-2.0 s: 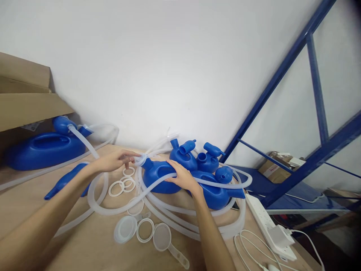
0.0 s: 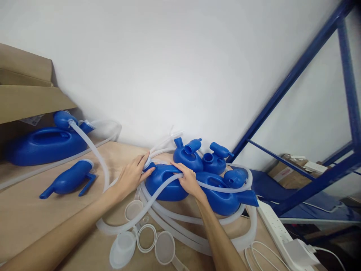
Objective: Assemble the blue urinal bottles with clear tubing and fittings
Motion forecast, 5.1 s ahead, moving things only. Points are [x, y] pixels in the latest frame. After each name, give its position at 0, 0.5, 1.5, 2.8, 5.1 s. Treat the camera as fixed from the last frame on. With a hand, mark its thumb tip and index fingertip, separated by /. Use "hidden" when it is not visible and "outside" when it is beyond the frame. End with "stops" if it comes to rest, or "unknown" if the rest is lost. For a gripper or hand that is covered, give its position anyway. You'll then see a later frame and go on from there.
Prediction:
blue urinal bottle: [166, 183] [165, 183] [168, 184] [174, 179] [172, 183]
clear flexible tube: [141, 215] [142, 218] [157, 229] [161, 216] [171, 200]
left hand: [153, 166]/[149, 151] [151, 163]/[151, 154] [157, 161]/[157, 161] [120, 158]/[125, 135] unknown
right hand: [178, 172]/[169, 161] [169, 173]/[168, 161] [160, 163]/[165, 164] [174, 160]/[175, 157] [256, 170]/[254, 177]

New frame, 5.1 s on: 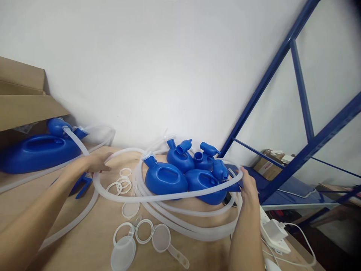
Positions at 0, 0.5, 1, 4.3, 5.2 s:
blue funnel with handle and clear cap: [80, 184] [80, 184] [80, 184] [124, 163] [151, 183]
clear flexible tube: [166, 197] [189, 188] [181, 198] [244, 169] [258, 178]
right hand: [238, 163]/[236, 169] [283, 152]/[278, 143] [233, 150]/[230, 136] [197, 151]/[190, 153] [207, 158]/[199, 157]

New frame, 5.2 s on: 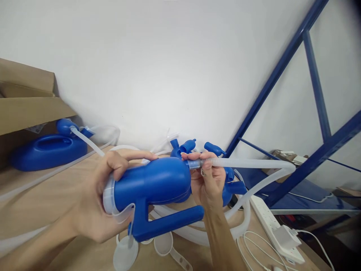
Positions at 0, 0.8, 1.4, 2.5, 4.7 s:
blue funnel with handle and clear cap: [152, 183] [156, 181] [150, 170] [158, 176] [163, 167]
clear flexible tube: [265, 181] [264, 170] [262, 167] [262, 169] hidden
left hand: [146, 205]/[123, 183] [141, 199]/[127, 194] [142, 189]/[122, 171] [140, 188]/[133, 192] [153, 177]/[167, 177]
right hand: [209, 158]/[201, 158] [204, 150]/[190, 148] [199, 156]/[178, 160] [182, 164]/[182, 184] unknown

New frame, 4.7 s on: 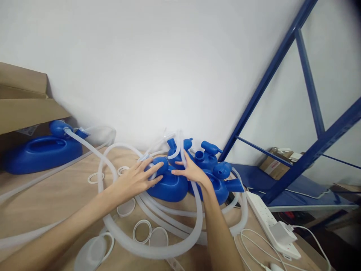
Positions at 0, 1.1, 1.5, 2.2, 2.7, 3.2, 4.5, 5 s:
blue urinal bottle: hidden [175, 188] [176, 156] [125, 145] [106, 155] [93, 162] [99, 157] [99, 158]
blue funnel with handle and clear cap: [159, 166] [175, 161] [198, 139] [135, 122] [102, 133] [100, 136] stops
clear flexible tube: hidden [192, 240] [184, 239] [115, 197] [89, 199] [85, 194] [105, 186] [105, 186]
left hand: [148, 176]/[162, 176] [173, 176]/[177, 173] [151, 148]/[154, 139] [104, 147]/[100, 147] unknown

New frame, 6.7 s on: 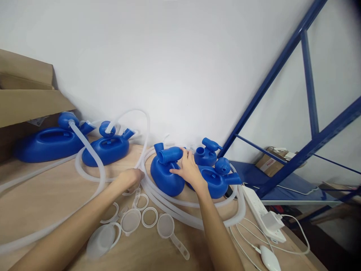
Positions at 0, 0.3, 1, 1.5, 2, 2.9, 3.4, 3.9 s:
blue urinal bottle with funnel: [167, 174] [167, 174] [167, 175] [168, 179] [169, 181] [171, 175] [169, 176] [167, 177]
small white ring: [140, 162] [142, 156] [159, 152] [163, 156] [171, 162] [174, 167] [172, 169] [170, 171]
small white ring: [129, 189] [129, 189] [129, 189] [129, 189] [130, 187] [132, 185] [146, 149] [148, 153]
left hand: [154, 177]/[153, 173] [151, 166]/[145, 163] [164, 154]/[159, 149] [167, 162]/[167, 151] [171, 167]/[174, 157] [137, 185]/[137, 178] [149, 155]/[145, 151] [150, 156]/[153, 149]
right hand: [171, 170]/[179, 148] [171, 167]/[172, 147] [171, 162]/[173, 146] [172, 166]/[175, 149] [170, 169]/[175, 152] [173, 171]/[177, 152] unknown

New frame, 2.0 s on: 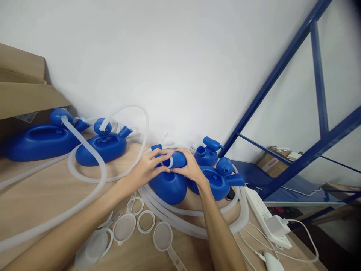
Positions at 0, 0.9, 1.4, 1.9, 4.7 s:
small white ring: [170, 161] [174, 167] [171, 169] [169, 170] [165, 180]
small white ring: [126, 188] [129, 185] [143, 148] [145, 152] [141, 160]
left hand: [170, 167]/[173, 156] [134, 185]/[134, 178] [146, 154]/[142, 149] [147, 155]/[151, 147] [165, 174]/[175, 167]

